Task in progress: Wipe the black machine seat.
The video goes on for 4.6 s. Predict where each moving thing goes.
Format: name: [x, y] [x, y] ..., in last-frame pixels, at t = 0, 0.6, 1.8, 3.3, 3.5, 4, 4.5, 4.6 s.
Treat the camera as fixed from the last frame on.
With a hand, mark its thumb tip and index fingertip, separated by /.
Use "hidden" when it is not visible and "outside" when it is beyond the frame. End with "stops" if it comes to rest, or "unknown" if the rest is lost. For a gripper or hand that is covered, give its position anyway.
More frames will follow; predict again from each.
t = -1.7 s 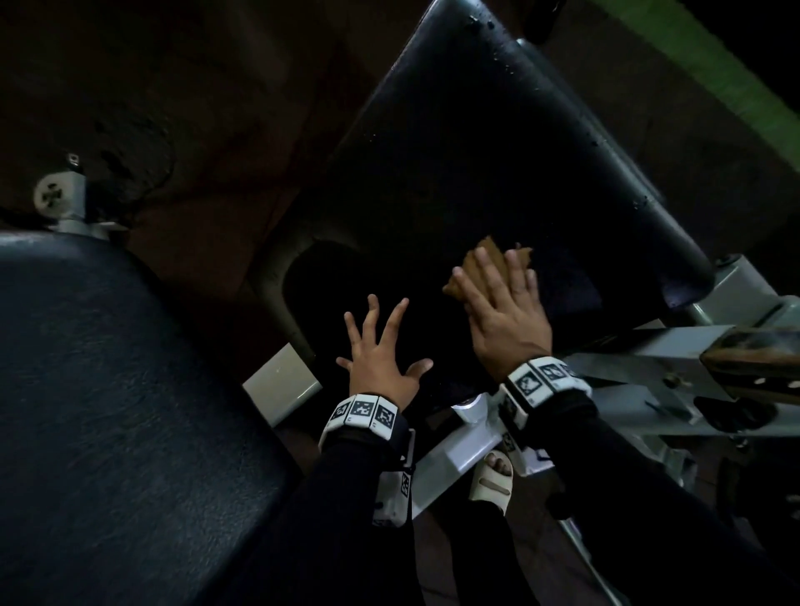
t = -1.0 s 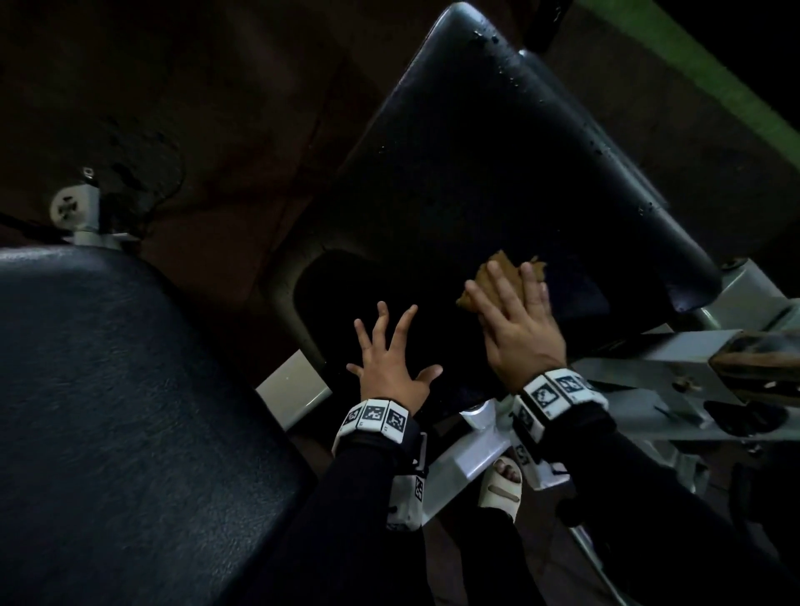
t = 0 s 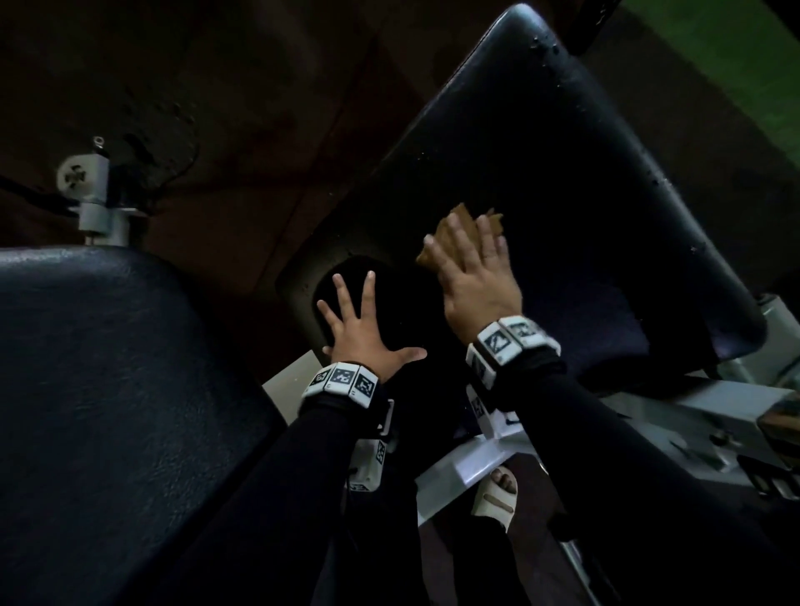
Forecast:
brown cleaning cloth: [460, 236] [517, 215] [481, 301] [448, 218] [469, 144] [424, 226] [409, 126] [397, 145]
right hand: [441, 284]/[430, 240] [496, 254]/[486, 209] [478, 348]/[456, 307] [450, 284]/[429, 236] [462, 207]/[448, 155] [430, 290]/[403, 238] [410, 185]/[385, 132] [401, 205]/[375, 152]

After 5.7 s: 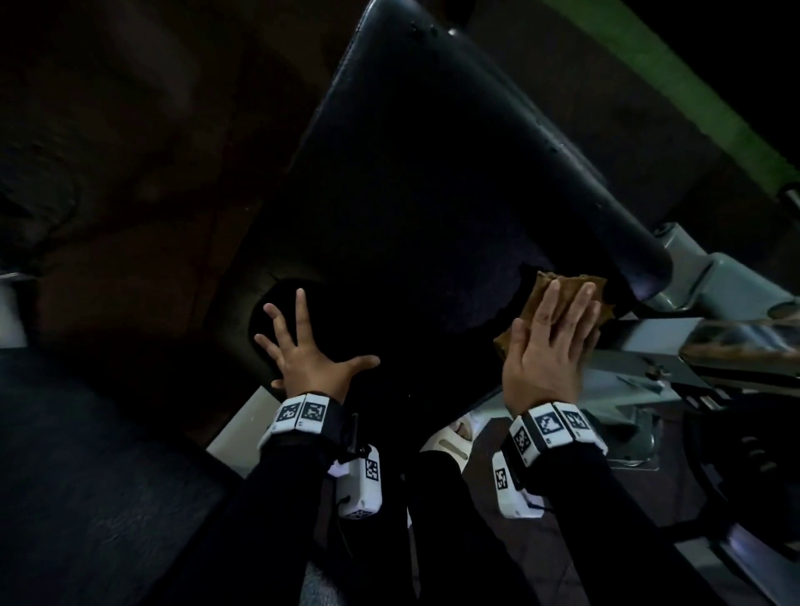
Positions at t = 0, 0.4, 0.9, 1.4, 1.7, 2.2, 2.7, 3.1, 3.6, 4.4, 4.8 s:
brown cleaning cloth: [558, 310] [637, 249] [587, 228] [600, 221] [609, 248] [595, 200] [562, 159] [535, 147] [543, 130] [521, 108] [514, 102]
right hand: [519, 321]/[561, 283] [645, 237]/[679, 236] [566, 234]/[601, 198] [615, 202]/[625, 187] [604, 253]/[634, 217] [593, 193]/[621, 161] [553, 154]/[558, 151] [506, 195]/[528, 135] [540, 129]/[559, 107] [506, 132]/[528, 90] [495, 128]/[519, 86]

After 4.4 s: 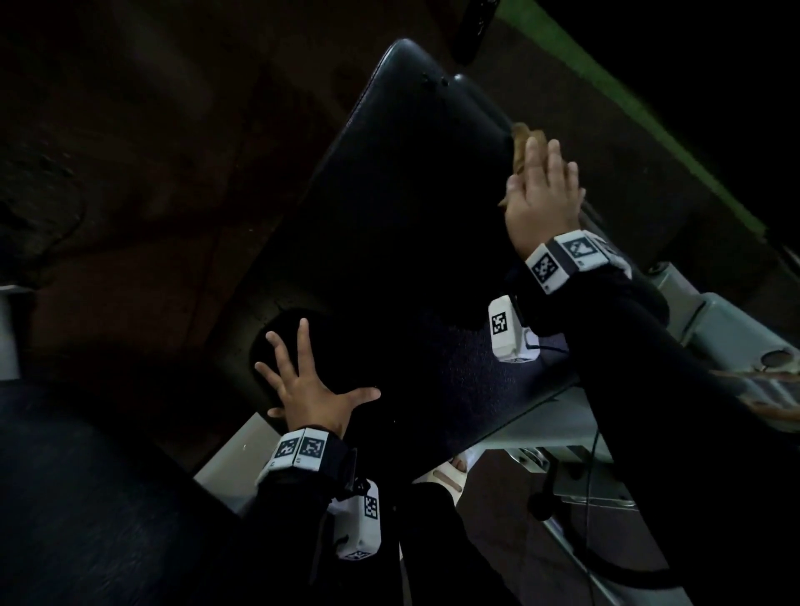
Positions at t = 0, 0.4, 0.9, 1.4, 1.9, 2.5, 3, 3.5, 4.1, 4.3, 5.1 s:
brown cleaning cloth: [526, 155] [519, 149] [407, 61] [462, 89] [434, 90] [403, 63] [416, 322] [449, 392] [436, 426] [416, 405] [408, 412]
left hand: [381, 392]/[307, 319] [380, 392]/[306, 319] [381, 391]/[305, 318] [381, 390]/[302, 317] [380, 390]/[302, 317] [378, 391]/[303, 319] [378, 395]/[303, 319] [432, 399]/[385, 373] [469, 437]/[423, 412] [447, 416]/[401, 393] [441, 414]/[394, 400]
right hand: [512, 177]/[533, 140] [501, 174]/[525, 136] [383, 113]/[386, 60] [445, 113]/[461, 74] [417, 143]/[419, 90] [401, 113]/[389, 56] [438, 391]/[407, 348] [486, 358]/[496, 306] [465, 356]/[482, 291] stops

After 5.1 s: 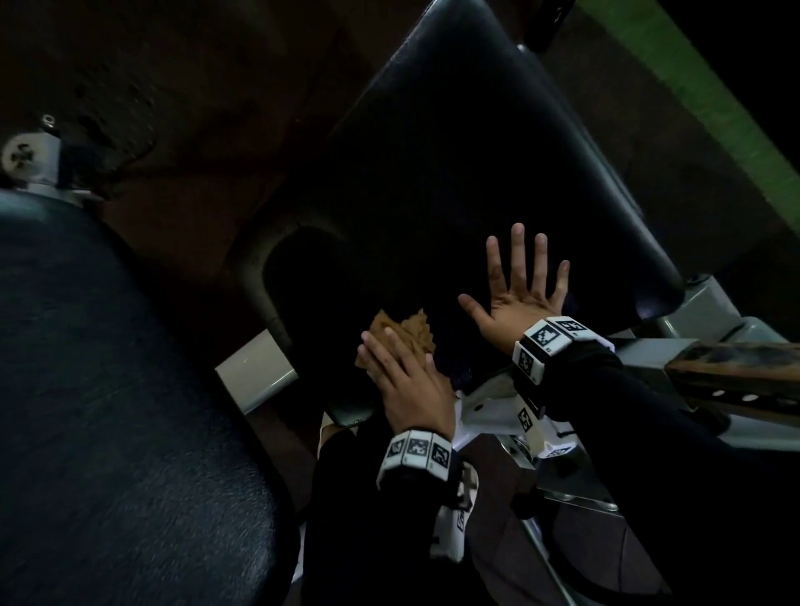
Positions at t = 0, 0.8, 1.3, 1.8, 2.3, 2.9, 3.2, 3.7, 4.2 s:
brown cleaning cloth: [399, 346] [390, 349] [317, 352] [358, 293] [311, 342] [333, 333] [339, 254] [273, 239] [324, 216]
left hand: [430, 356]/[388, 333] [419, 359]/[376, 340] [311, 350]/[280, 360] [388, 299]/[357, 275] [318, 334]/[289, 332] [350, 333]/[314, 319] [369, 261]/[337, 236] [281, 241]/[251, 222] [348, 224]/[320, 196]

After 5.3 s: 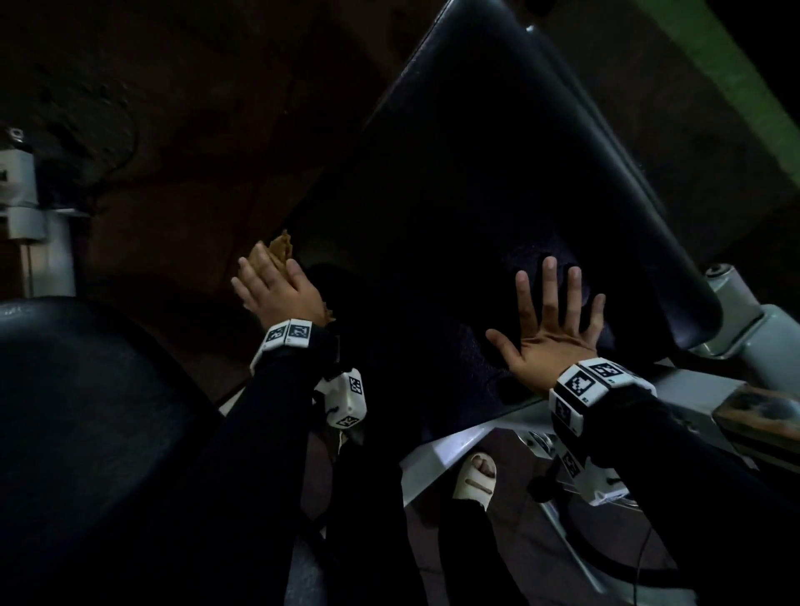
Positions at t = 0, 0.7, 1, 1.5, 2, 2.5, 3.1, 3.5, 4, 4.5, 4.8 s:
brown cleaning cloth: [279, 262] [281, 262] [305, 185] outside outside [423, 41] [337, 157] [334, 161] [302, 201] [246, 263] [241, 297]
left hand: [290, 261]/[257, 243] [271, 264]/[250, 250] [299, 187]/[273, 172] [413, 1]/outside outside [425, 51]/[422, 25] [325, 153]/[333, 146] [326, 170]/[329, 152] [291, 205]/[295, 194] [230, 271]/[237, 265] [244, 310]/[233, 307]
right hand: [488, 331]/[521, 268] [448, 193]/[566, 103] [446, 187]/[553, 122] [453, 193]/[544, 144] [455, 191]/[508, 167] [457, 193]/[512, 165] [450, 189]/[550, 135] [449, 180]/[563, 112] [449, 181]/[568, 96] [450, 184]/[563, 109] [450, 189]/[566, 109]

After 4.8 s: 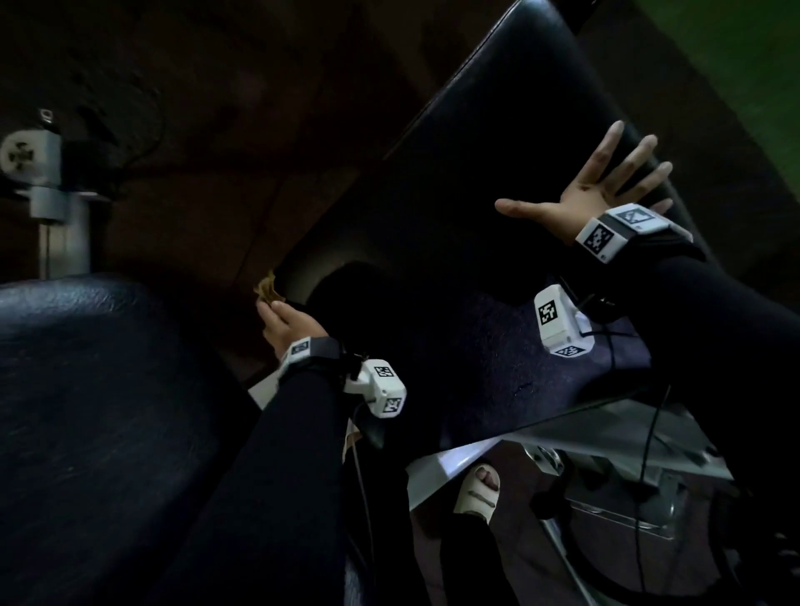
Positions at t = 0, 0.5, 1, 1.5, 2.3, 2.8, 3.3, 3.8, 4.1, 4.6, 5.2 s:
brown cleaning cloth: [269, 291] [294, 335] [342, 401] [381, 436] [465, 393] [450, 371] [570, 418] [537, 402] [521, 395] [499, 385] [499, 385]
left hand: [272, 304]/[260, 300] [306, 344]/[286, 335] [361, 415]/[332, 403] [395, 466]/[374, 425] [439, 353]/[432, 307] [422, 353]/[430, 313] [446, 368]/[429, 312] [443, 368]/[429, 314] [468, 389]/[449, 342] [497, 452]/[486, 408] [502, 465]/[512, 439]
right hand: [497, 197]/[615, 125] [513, 248]/[588, 171] [523, 359]/[568, 298] [532, 400]/[568, 349] [508, 395]/[539, 349] [446, 389]/[470, 343] [580, 440]/[616, 407] [561, 428]/[572, 408] [569, 449]/[576, 427] [564, 465]/[565, 442] [510, 411]/[516, 393]

